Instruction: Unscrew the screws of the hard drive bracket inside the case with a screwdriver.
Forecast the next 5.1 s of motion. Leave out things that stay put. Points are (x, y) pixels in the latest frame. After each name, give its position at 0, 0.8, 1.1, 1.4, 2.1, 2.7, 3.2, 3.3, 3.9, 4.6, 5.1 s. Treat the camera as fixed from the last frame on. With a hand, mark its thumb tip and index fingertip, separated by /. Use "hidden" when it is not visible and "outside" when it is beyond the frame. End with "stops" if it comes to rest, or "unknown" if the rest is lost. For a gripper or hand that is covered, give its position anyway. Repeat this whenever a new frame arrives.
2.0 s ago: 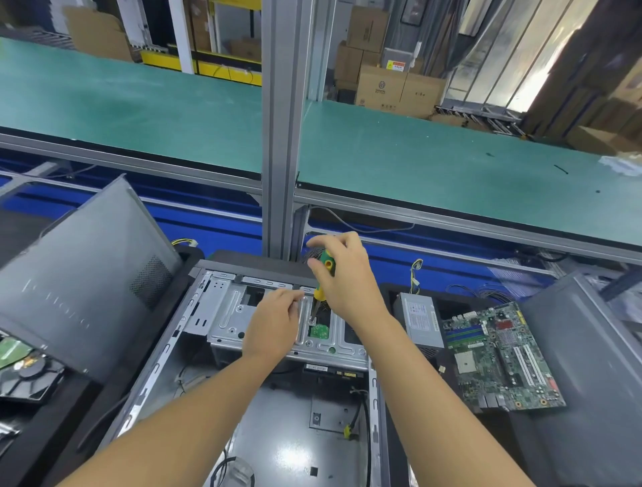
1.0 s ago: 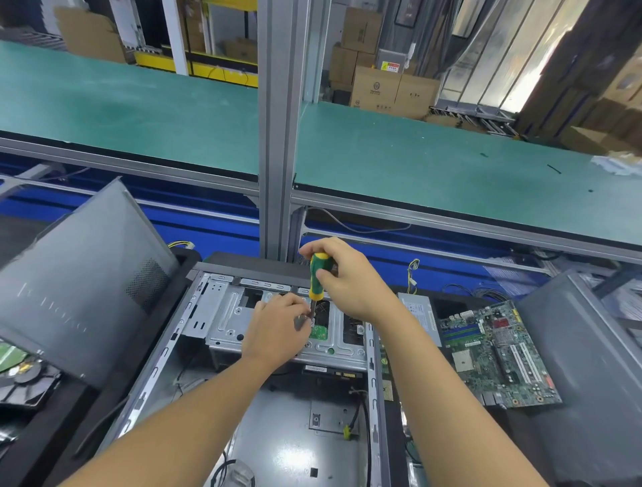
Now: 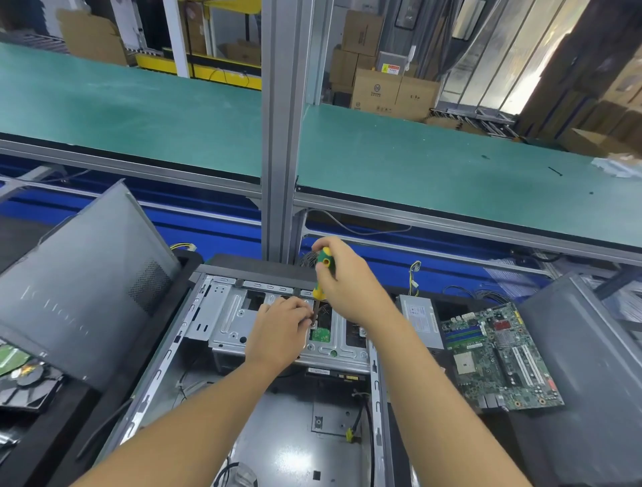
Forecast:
right hand: (314, 262)/(312, 248) (301, 271)/(308, 245) (300, 270)/(310, 241) (317, 271)/(316, 249) (306, 274)/(322, 253) (319, 270)/(301, 249) (315, 267)/(309, 242) (321, 266)/(314, 244) (321, 265)/(316, 235) (318, 265)/(315, 234) (296, 267)/(308, 246)

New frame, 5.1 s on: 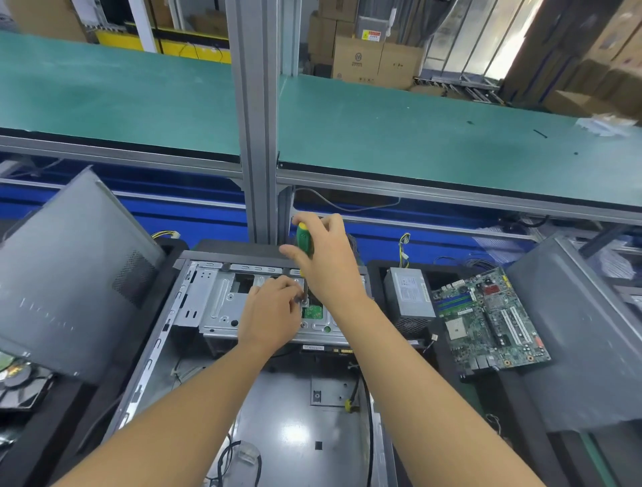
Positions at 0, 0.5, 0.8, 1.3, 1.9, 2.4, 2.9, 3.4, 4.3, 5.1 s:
green and yellow screwdriver: (304, 246) (305, 245) (301, 241) (309, 250) (306, 245) (306, 240) (303, 245) (305, 254) (310, 250) (356, 239)
left hand: (291, 299)/(300, 299) (291, 300)/(299, 304) (289, 302)/(294, 308) (291, 299)/(300, 300) (290, 300)/(298, 301) (289, 299)/(299, 302) (289, 300)/(298, 302) (290, 300)/(298, 302) (302, 302)/(300, 305) (304, 294)/(301, 299)
right hand: (283, 246)/(293, 222) (298, 244)/(296, 223) (290, 239)/(290, 224) (291, 236)/(298, 228) (289, 235)/(302, 218) (306, 241)/(302, 219) (295, 237)/(290, 207) (290, 237)/(287, 238) (296, 238)/(290, 219) (349, 226)/(346, 210)

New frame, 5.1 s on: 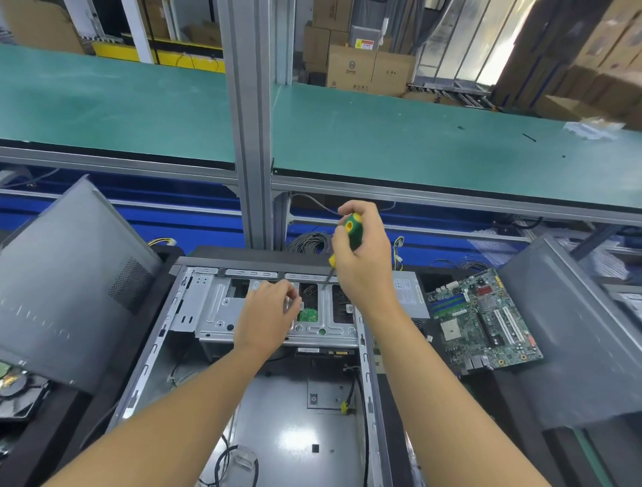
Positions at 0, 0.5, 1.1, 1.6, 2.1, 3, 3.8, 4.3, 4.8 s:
green and yellow screwdriver: (346, 241) (436, 296) (501, 354) (504, 336) (418, 270) (371, 281) (361, 287) (361, 284) (359, 280)
left hand: (298, 297)/(295, 302) (431, 412)/(429, 411) (425, 431)/(437, 448) (437, 408)/(444, 416) (360, 321)/(367, 324) (353, 318)/(357, 316) (343, 330)/(343, 321) stops
right hand: (339, 229)/(336, 213) (428, 283)/(430, 275) (487, 349)/(493, 339) (489, 327)/(499, 315) (424, 243)/(427, 236) (362, 265)/(363, 255) (350, 276)/(348, 264) (343, 271)/(358, 261) (344, 279)/(348, 267)

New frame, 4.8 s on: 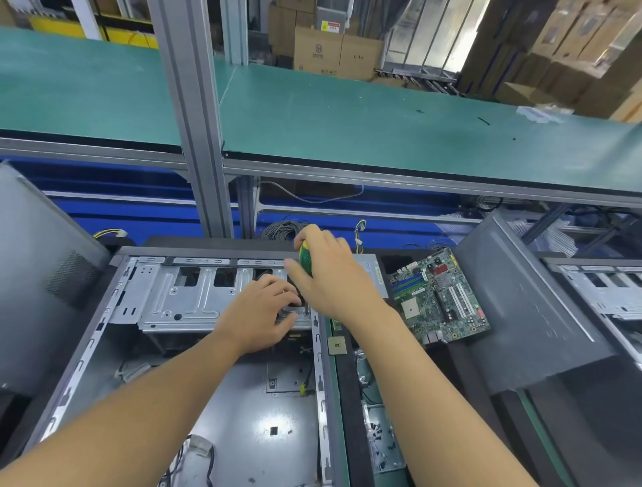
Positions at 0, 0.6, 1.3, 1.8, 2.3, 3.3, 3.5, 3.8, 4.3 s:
right hand: (290, 260)/(294, 248) (305, 249)/(303, 236) (304, 255)/(293, 223) (293, 239)/(298, 241) (297, 249)/(292, 234) (302, 248)/(304, 236) (296, 242)/(303, 226) (309, 244)/(314, 218) (297, 243)/(305, 229)

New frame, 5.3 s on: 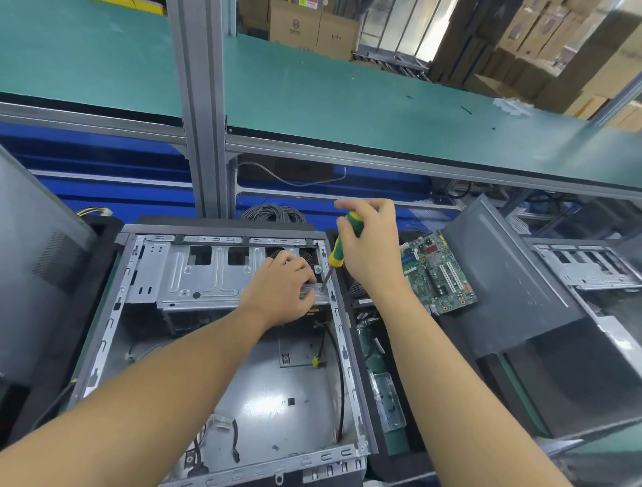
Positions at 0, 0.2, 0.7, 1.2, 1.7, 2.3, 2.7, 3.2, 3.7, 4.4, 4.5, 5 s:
green and yellow screwdriver: (343, 241) (341, 238) (338, 239) (337, 238) (333, 253) (335, 256) (331, 261) stops
right hand: (342, 218)/(337, 204) (337, 227)/(343, 211) (335, 230)/(336, 222) (338, 226)/(336, 215) (335, 219)/(332, 210) (334, 207)/(343, 209) (328, 217)/(340, 219) (337, 221)/(340, 217) (329, 210)/(344, 219) (325, 209)/(343, 212) (335, 209)/(344, 216) (328, 225)/(335, 217)

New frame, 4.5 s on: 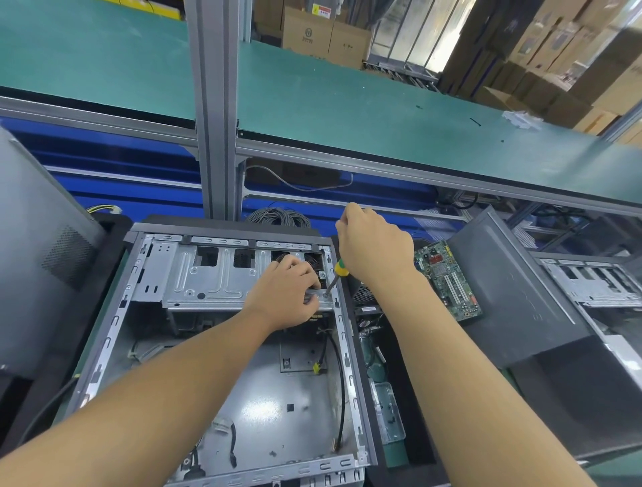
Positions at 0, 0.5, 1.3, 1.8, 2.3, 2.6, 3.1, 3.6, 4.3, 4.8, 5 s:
green and yellow screwdriver: (342, 267) (338, 269) (341, 263) (342, 269) (345, 260) (388, 239) (423, 313) (457, 345) (376, 246) (316, 247) (312, 247)
left hand: (315, 293)/(314, 288) (314, 294)/(315, 288) (317, 294)/(323, 284) (327, 293)/(328, 289) (330, 292)/(325, 293) (322, 287)/(324, 291) (409, 347)/(414, 348) (393, 384)/(402, 392) (299, 277)/(307, 275) (267, 283)/(283, 289) (271, 287)/(278, 287)
right hand: (343, 216)/(352, 223) (336, 232)/(343, 224) (337, 217)/(351, 218) (335, 229)/(344, 223) (350, 231)/(348, 220) (391, 226)/(398, 225) (427, 311)/(423, 308) (461, 344)/(456, 329) (400, 224)/(392, 232) (319, 226)/(325, 232) (315, 225)/(322, 232)

